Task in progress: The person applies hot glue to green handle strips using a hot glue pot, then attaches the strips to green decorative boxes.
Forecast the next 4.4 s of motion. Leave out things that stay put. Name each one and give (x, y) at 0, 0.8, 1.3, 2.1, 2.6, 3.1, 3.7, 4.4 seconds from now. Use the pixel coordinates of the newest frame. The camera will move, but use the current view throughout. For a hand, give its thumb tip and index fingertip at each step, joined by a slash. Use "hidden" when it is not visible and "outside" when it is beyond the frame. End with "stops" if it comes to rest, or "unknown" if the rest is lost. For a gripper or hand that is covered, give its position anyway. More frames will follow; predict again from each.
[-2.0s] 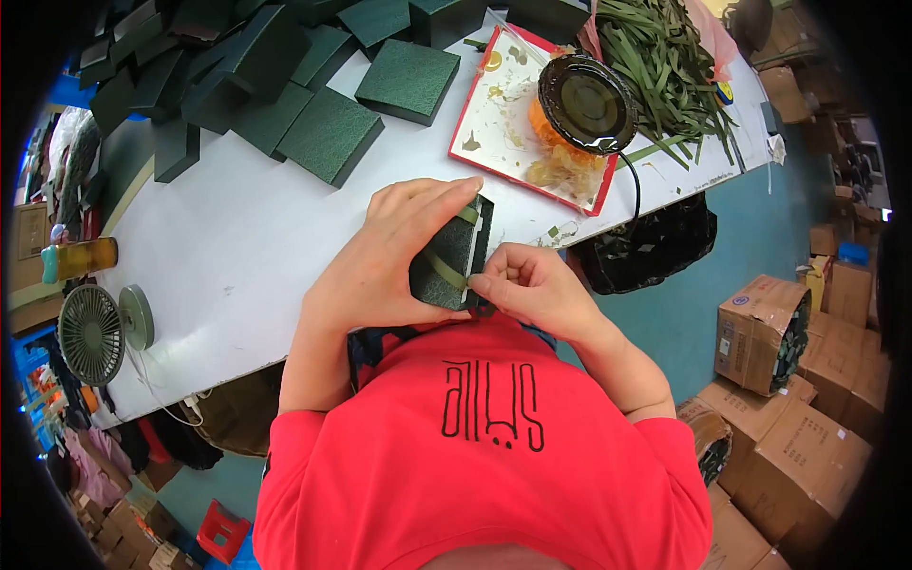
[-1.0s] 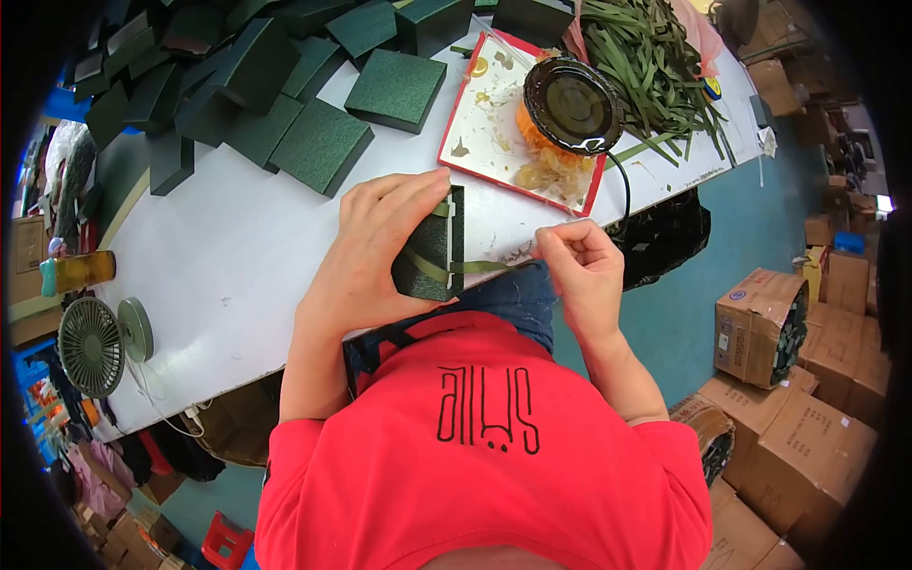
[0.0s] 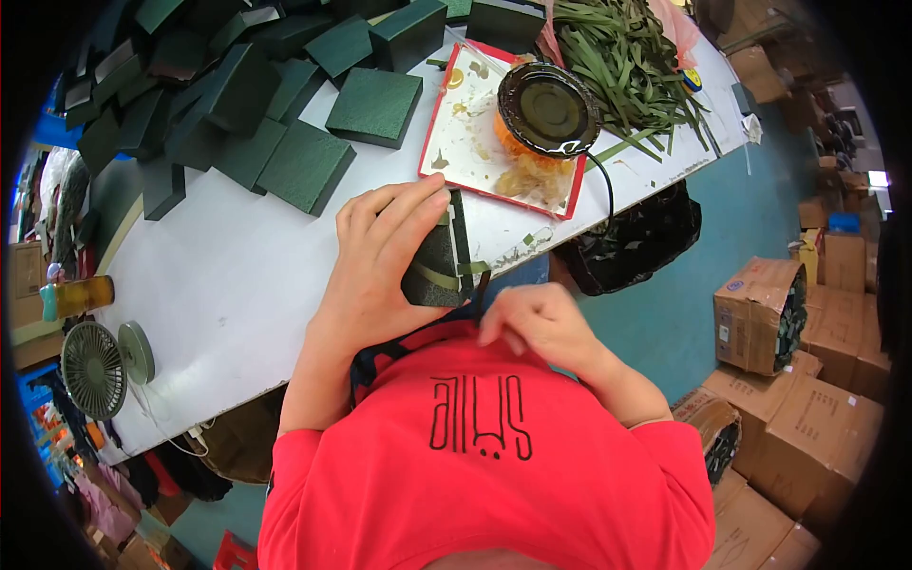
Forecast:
dark green box: (437, 254) (395, 265) (438, 265) (431, 265) (444, 285) (448, 296) (437, 287) (418, 273)
green ribbon strip: (479, 271) (495, 253) (522, 225) (498, 248) (490, 314) (483, 318) (488, 281) (480, 272)
left hand: (450, 291)/(447, 197) (406, 306)/(394, 215) (445, 311)/(448, 222) (442, 315)/(440, 210) (451, 334)/(466, 222) (445, 331)/(480, 248) (441, 327)/(463, 231) (421, 321)/(441, 238)
right hand: (496, 298)/(486, 319) (608, 211)/(590, 199) (584, 164)/(567, 174) (560, 203)/(551, 214) (481, 253)/(484, 269) (476, 262)/(489, 281) (536, 223)/(528, 226) (560, 216)/(551, 210)

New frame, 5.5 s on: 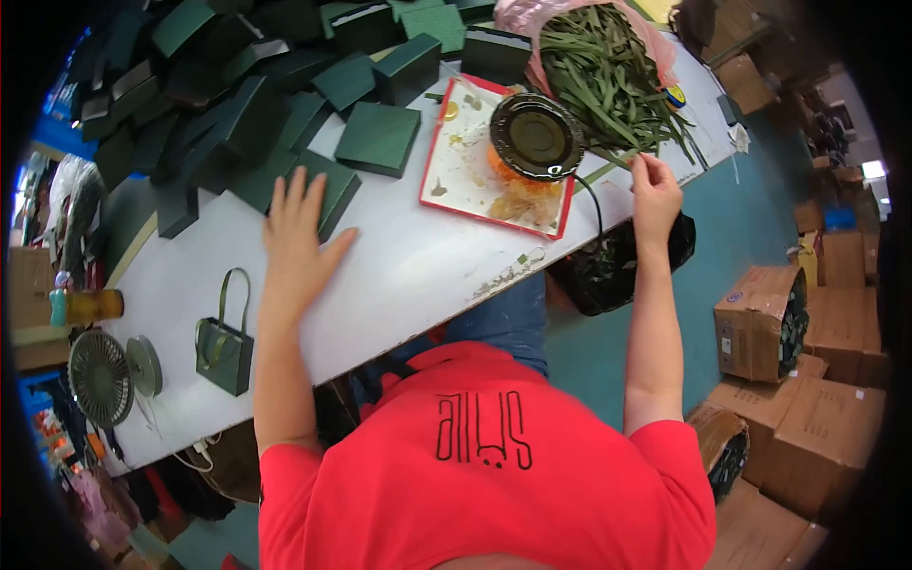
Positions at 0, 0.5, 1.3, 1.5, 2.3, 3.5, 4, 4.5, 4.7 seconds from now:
dark green box: (322, 194) (340, 232) (326, 239) (358, 258) (364, 251) (416, 284) (423, 284) (425, 266) (421, 268)
green ribbon strip: (618, 161) (609, 203) (597, 222) (584, 228) (562, 207) (456, 321) (461, 319) (480, 292) (496, 282)
left hand: (343, 236)/(318, 179) (345, 268)/(333, 205) (349, 265)/(316, 212) (362, 294)/(350, 221) (368, 289)/(361, 221) (424, 336)/(424, 222) (424, 331)/(433, 233) (431, 313)/(422, 214) (429, 317)/(417, 216)
right hand: (637, 158)/(638, 155) (651, 234)/(642, 201) (601, 213)/(593, 206) (590, 203)/(580, 194) (566, 176)/(561, 187) (452, 313)/(468, 323) (460, 309)/(464, 315) (472, 313)/(455, 327) (515, 268)/(488, 262)

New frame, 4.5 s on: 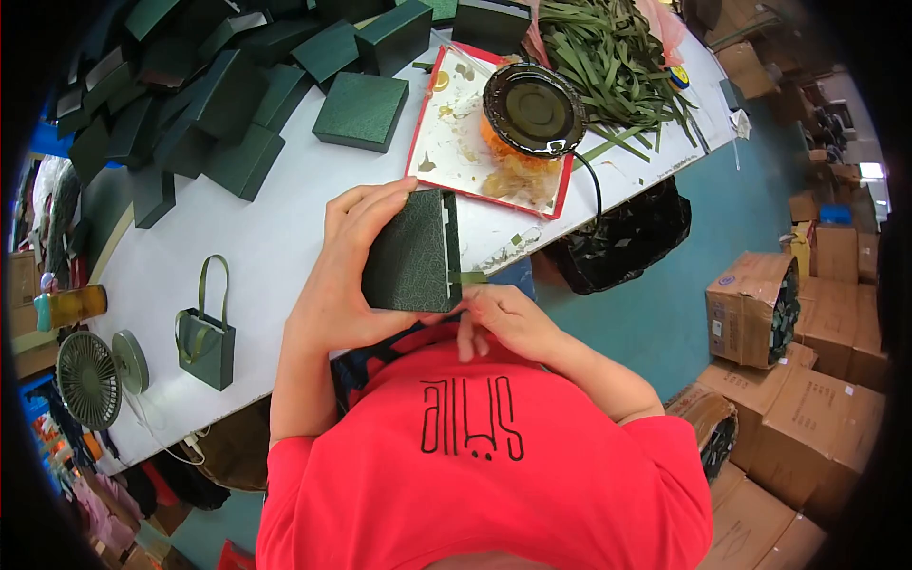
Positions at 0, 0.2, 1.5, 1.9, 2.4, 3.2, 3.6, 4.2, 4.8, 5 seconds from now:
dark green box: (412, 252) (407, 254) (417, 259) (409, 262) (421, 289) (412, 288) (414, 287) (321, 241) (301, 229) (308, 235)
green ribbon strip: (472, 278) (489, 266) (510, 234) (510, 255) (495, 334) (491, 296) (495, 286) (393, 171) (265, 209) (296, 233)
left hand: (418, 302)/(408, 195) (417, 306)/(402, 197) (424, 309)/(419, 209) (416, 317)/(411, 207) (415, 340)/(431, 222) (410, 334)/(428, 233) (411, 332)/(426, 233) (341, 273)/(317, 201) (283, 248)/(260, 261) (324, 278)/(308, 260)
right hand: (463, 301)/(445, 315) (511, 252)/(480, 244) (568, 154)/(564, 168) (560, 186)/(556, 197) (471, 259)/(480, 270) (485, 235)/(471, 243) (517, 214)/(515, 199) (639, 153)/(633, 148) (617, 142)/(619, 140) (632, 155)/(628, 157)

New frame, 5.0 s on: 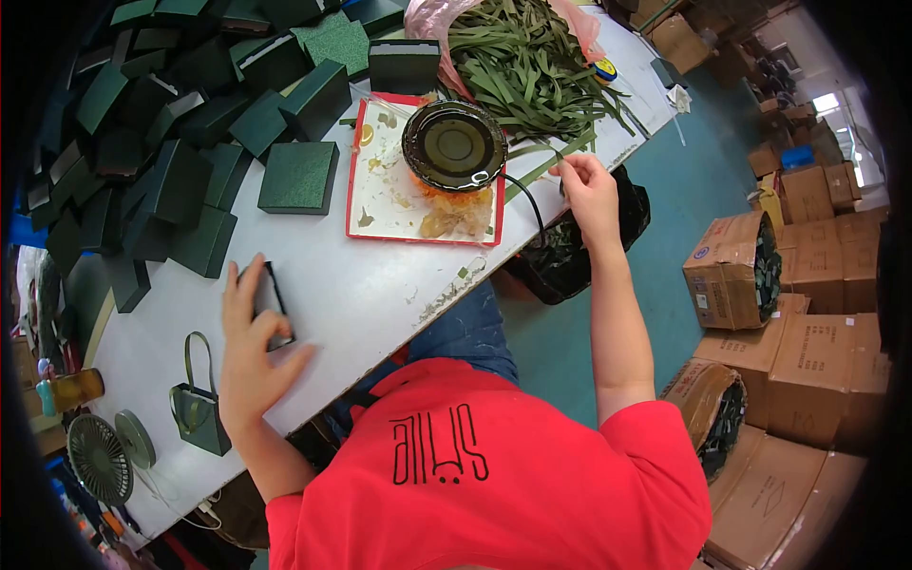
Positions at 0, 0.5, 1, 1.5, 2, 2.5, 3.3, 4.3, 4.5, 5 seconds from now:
dark green box: (268, 306) (395, 373) (403, 379) (425, 394) (311, 307) (311, 306) (338, 319) (352, 328) (332, 313) (334, 322)
green ribbon strip: (256, 307) (364, 367) (387, 369) (438, 378) (321, 312) (321, 312) (329, 330) (351, 338) (330, 326) (327, 336)
green ribbon strip: (549, 164) (502, 250) (393, 311) (424, 311) (500, 224) (488, 218) (408, 320) (393, 350) (390, 323) (428, 304)
left hand: (290, 342)/(271, 329) (372, 432)/(401, 306) (390, 438)/(441, 314) (432, 447)/(465, 342) (350, 342)/(312, 260) (343, 339)/(308, 261) (368, 369)/(321, 253) (373, 371)/(352, 270) (363, 358)/(321, 256) (365, 367)/(310, 260)
right hand: (562, 164)/(560, 166) (534, 263)/(527, 274) (504, 270)/(489, 262) (436, 310)/(423, 299) (498, 200)/(492, 200) (485, 186)/(483, 197) (411, 318)/(422, 324) (389, 346)/(402, 352) (415, 323)/(411, 325) (468, 270)/(445, 263)

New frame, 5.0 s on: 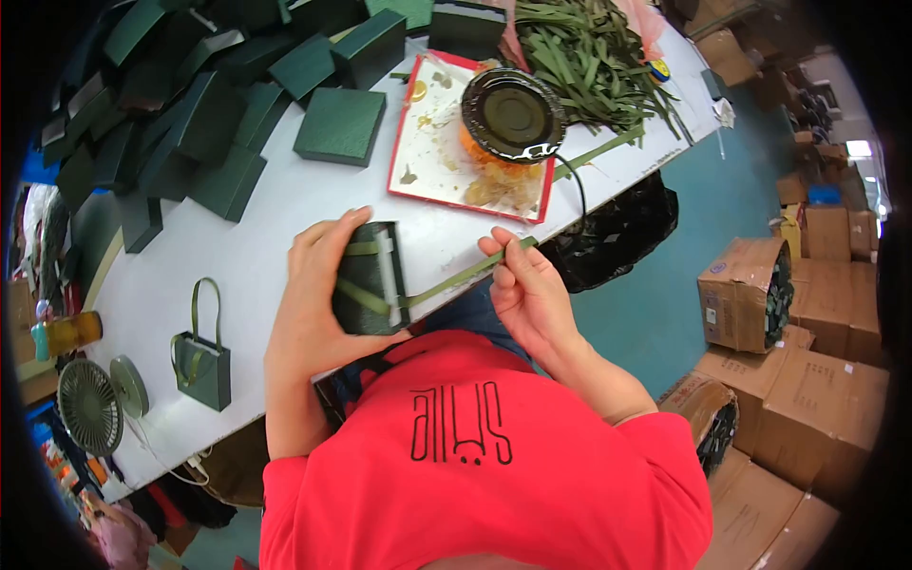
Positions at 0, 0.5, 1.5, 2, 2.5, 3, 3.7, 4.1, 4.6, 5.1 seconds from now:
dark green box: (369, 279) (353, 281) (420, 291) (416, 310) (418, 316) (410, 305) (420, 303) (387, 299) (185, 384) (200, 419)
green ribbon strip: (359, 294) (342, 295) (423, 309) (402, 324) (413, 331) (400, 319) (415, 316) (381, 314) (174, 349) (180, 433)
green ribbon strip: (467, 274) (466, 262) (504, 246) (484, 334) (484, 343) (477, 307) (463, 299) (457, 292) (191, 320) (202, 368)
left hand: (394, 332)/(353, 210) (372, 334)/(330, 221) (431, 346)/(432, 234) (429, 369)/(429, 239) (426, 365)/(444, 255) (418, 359)/(422, 243) (423, 347)/(439, 244) (400, 342)/(389, 235) (198, 378)/(151, 357) (254, 211)/(225, 171)
right hand: (515, 244)/(490, 234) (559, 209)/(543, 210) (546, 160)/(542, 176) (473, 272)/(480, 284) (453, 289)/(474, 303) (529, 210)/(514, 207) (482, 254)/(468, 261) (500, 238)/(500, 229) (596, 187)/(582, 172) (594, 160)/(593, 146)

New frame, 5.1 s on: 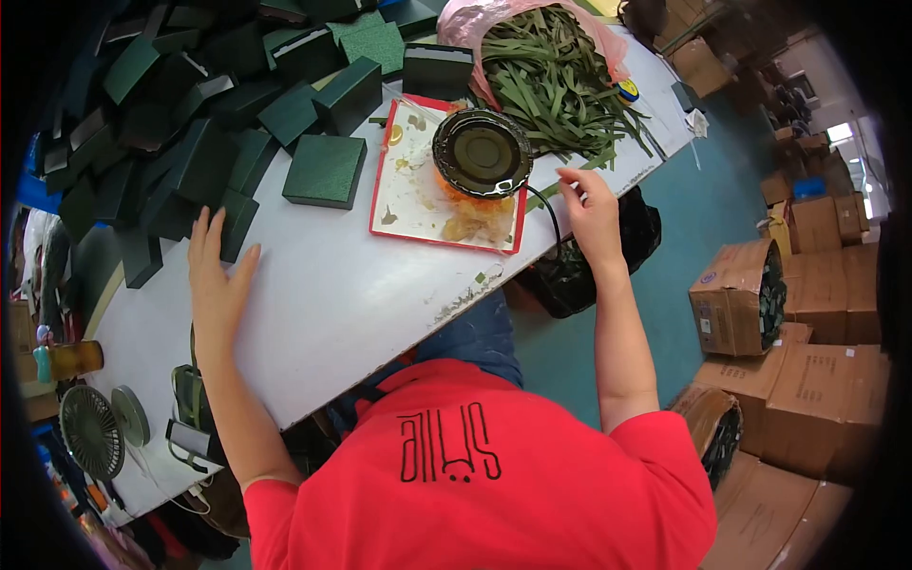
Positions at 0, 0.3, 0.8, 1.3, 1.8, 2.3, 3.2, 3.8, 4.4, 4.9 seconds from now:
dark green box: (231, 224) (235, 237) (282, 280) (274, 277) (309, 288) (303, 287) (321, 287) (328, 289) (329, 287) (363, 315)
green ribbon strip: hidden hidden (570, 162) (620, 68) (633, 72) (661, 59) (610, 182) (514, 214) (516, 224) (407, 335)
left hand: (249, 252)/(221, 214) (261, 255)/(231, 217) (299, 322)/(292, 275) (291, 303)/(262, 259) (314, 325)/(299, 259) (326, 313)/(297, 264) (341, 318)/(306, 246) (347, 321)/(316, 246) (349, 321)/(314, 246) (383, 362)/(360, 255)
right hand: (563, 187)/(562, 174) (553, 201)/(551, 192) (571, 169)/(571, 166) (612, 76)/(614, 73) (636, 52)/(636, 50) (673, 48)/(674, 51) (622, 164)/(611, 171) (524, 195)/(521, 203) (526, 202)/(529, 213) (408, 331)/(420, 336)

